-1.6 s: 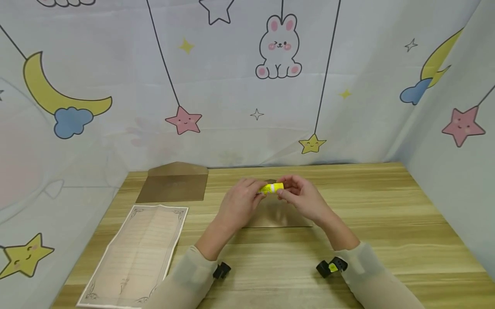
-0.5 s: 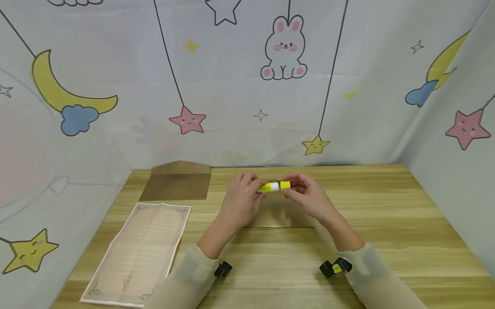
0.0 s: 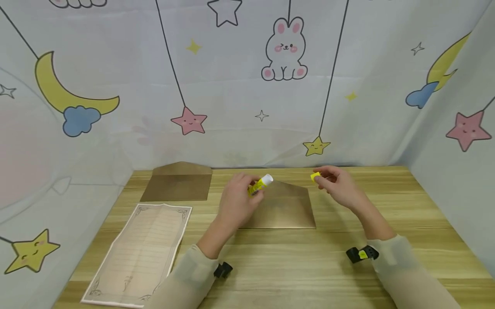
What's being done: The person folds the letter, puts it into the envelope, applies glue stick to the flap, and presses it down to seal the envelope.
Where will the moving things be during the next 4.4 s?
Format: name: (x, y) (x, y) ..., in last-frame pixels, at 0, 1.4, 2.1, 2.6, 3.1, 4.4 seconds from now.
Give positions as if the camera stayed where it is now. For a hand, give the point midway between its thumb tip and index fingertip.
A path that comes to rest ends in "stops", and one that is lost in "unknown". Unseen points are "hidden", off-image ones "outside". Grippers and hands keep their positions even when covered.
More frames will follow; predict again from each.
yellow glue stick cap: (316, 177) hidden (341, 186) stops
right hand: (308, 175) (313, 171) (265, 189) stops

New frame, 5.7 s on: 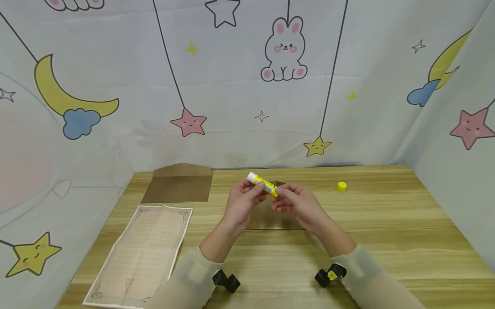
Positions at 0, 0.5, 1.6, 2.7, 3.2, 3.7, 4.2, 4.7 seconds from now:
yellow glue stick: (264, 185) (264, 183) (283, 174) (298, 192) (288, 197) (271, 197) (270, 198) (293, 198)
left hand: (258, 181) (258, 180) (260, 181) (255, 208) unknown
right hand: (270, 190) (269, 191) (286, 175) (294, 186) (281, 191) (264, 193) (262, 193) (284, 192)

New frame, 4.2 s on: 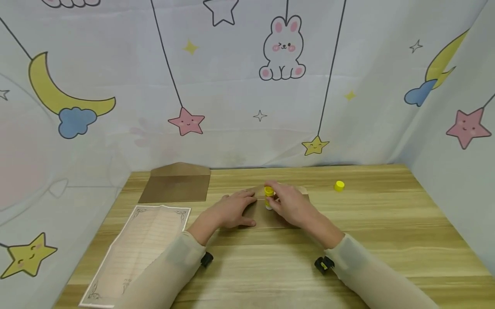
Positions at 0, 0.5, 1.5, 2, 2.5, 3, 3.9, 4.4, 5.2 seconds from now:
yellow glue stick: (268, 197) (291, 197) (263, 199) (282, 198) (292, 194) (296, 188) (286, 171) (274, 174) (269, 175)
right hand: (261, 192) (282, 192) (255, 193) (273, 192) (285, 190) (292, 180) (290, 172) (281, 177) (276, 182)

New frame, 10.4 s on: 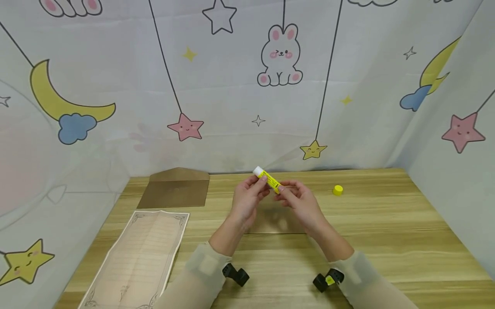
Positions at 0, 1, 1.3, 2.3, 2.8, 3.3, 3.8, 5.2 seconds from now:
yellow glue stick: (268, 179) (253, 182) (254, 187) (258, 195) (260, 196) stops
yellow glue stick cap: (338, 190) (338, 190) (338, 188) (325, 184) (291, 184) (278, 190) (277, 191) (274, 194)
left hand: (263, 175) (252, 177) (253, 185) (256, 195) (258, 196) stops
right hand: (275, 184) (324, 180) (327, 183) (316, 182) (286, 182) (274, 189) stops

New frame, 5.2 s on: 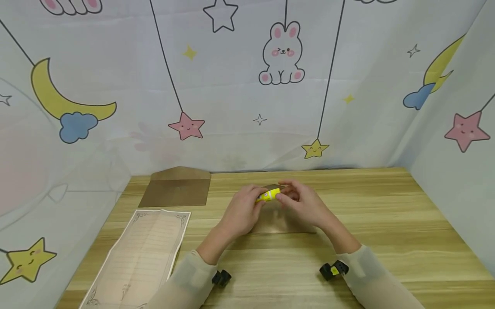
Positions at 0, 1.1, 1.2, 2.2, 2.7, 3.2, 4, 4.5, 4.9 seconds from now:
yellow glue stick: (265, 197) (265, 196) (265, 196) (260, 192) (269, 196) (275, 197) (323, 187) (344, 189) (349, 191)
yellow glue stick cap: (275, 193) (275, 194) (275, 194) (257, 177) (257, 186) (261, 187) (312, 179) (334, 182) (339, 186)
left hand: (263, 196) (263, 196) (263, 197) (255, 185) (262, 193) (264, 193) (246, 190) (238, 194) (239, 196)
right hand: (272, 190) (271, 194) (271, 194) (266, 194) (263, 198) (267, 195) (314, 186) (336, 189) (342, 192)

